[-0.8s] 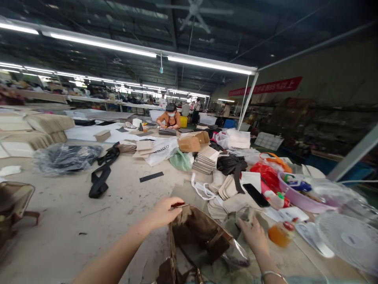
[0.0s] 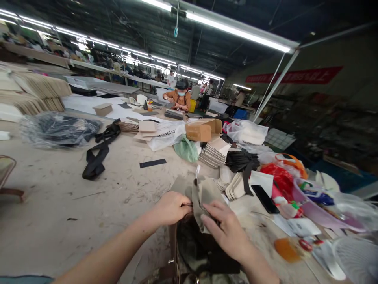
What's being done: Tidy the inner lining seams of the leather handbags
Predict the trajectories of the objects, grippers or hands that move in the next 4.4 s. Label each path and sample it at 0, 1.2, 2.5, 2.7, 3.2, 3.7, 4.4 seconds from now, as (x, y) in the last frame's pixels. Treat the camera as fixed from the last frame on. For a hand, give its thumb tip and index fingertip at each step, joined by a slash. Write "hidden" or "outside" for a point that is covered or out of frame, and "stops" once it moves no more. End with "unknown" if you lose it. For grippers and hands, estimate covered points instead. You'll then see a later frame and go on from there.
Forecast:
brown leather handbag with wrapped handles: (198, 248) (203, 242) (200, 245) (204, 243) (198, 244) (205, 254) (205, 274)
crumpled grey-green cloth: (208, 204) (215, 211) (209, 203) (221, 209) (211, 204) (229, 231) (251, 266)
left hand: (191, 209)/(189, 214) (193, 204)/(190, 211) (195, 203)/(190, 209) (193, 202)/(190, 209) (194, 202)/(190, 209) (196, 215)/(202, 203) (190, 219)/(189, 198)
right hand: (209, 215)/(203, 212) (212, 201)/(211, 199) (211, 200)/(210, 208) (227, 197)/(225, 201) (201, 200)/(199, 206) unknown

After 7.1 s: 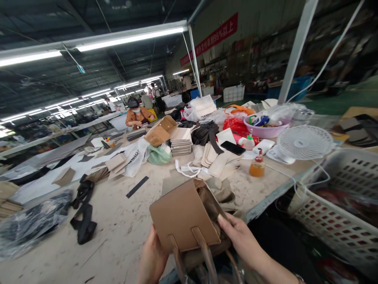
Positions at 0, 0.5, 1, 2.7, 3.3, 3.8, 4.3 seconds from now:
brown leather handbag with wrapped handles: (188, 219) (198, 217) (225, 208) (338, 190) (293, 203) (272, 206) (251, 206)
left hand: (159, 224)/(169, 217) (188, 247)/(180, 227) (220, 266)/(201, 221) (270, 242)/(271, 246) (276, 224)/(276, 227) (277, 234)/(276, 241) (248, 230)/(253, 242)
right hand: (219, 214)/(207, 212) (235, 207)/(218, 204) (246, 217)/(236, 205) outside/(356, 209) (322, 223)/(311, 210) (297, 222)/(280, 211) unknown

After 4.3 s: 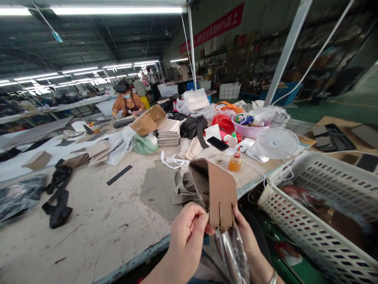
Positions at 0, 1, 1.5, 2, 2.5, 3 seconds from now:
brown leather handbag with wrapped handles: (216, 196) (198, 197) (217, 191) (220, 191) (223, 191) hidden
crumpled grey-green cloth: (185, 188) (185, 188) (185, 188) (185, 188) (198, 204) (205, 224)
left hand: (205, 215)/(208, 225) (184, 223)/(186, 234) (158, 206)/(150, 192) (151, 202)/(153, 203) (183, 192)/(186, 193) (197, 199)/(202, 205)

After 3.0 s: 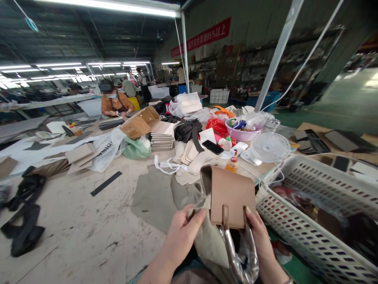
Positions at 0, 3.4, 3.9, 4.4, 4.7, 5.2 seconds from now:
crumpled grey-green cloth: (207, 235) (235, 255) (241, 277) outside outside outside
left hand: (203, 211)/(207, 217) (210, 235)/(226, 229) (196, 243)/(196, 251) (215, 244)/(222, 229) (209, 235)/(217, 231) (196, 234)/(198, 240)

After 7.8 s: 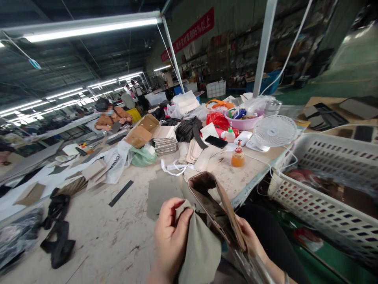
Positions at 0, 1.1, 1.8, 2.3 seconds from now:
brown leather handbag with wrapped handles: (217, 211) (217, 207) (217, 210) (211, 205)
crumpled grey-green cloth: (200, 248) (226, 268) hidden hidden
left hand: (188, 209)/(181, 202) (208, 245)/(220, 238) unknown
right hand: (234, 231)/(234, 220) (236, 227)/(230, 217) (240, 209)/(236, 197) (220, 221)/(236, 185)

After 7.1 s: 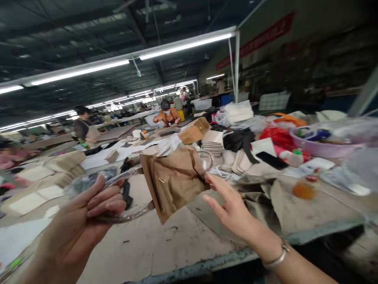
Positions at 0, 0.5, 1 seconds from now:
brown leather handbag with wrapped handles: (172, 181) (223, 229) (210, 234)
left hand: (102, 180)/(96, 192) (189, 201)/(194, 198) (174, 214)/(181, 210)
right hand: (209, 197)/(206, 175) (235, 228)/(226, 226) (202, 250)/(195, 244)

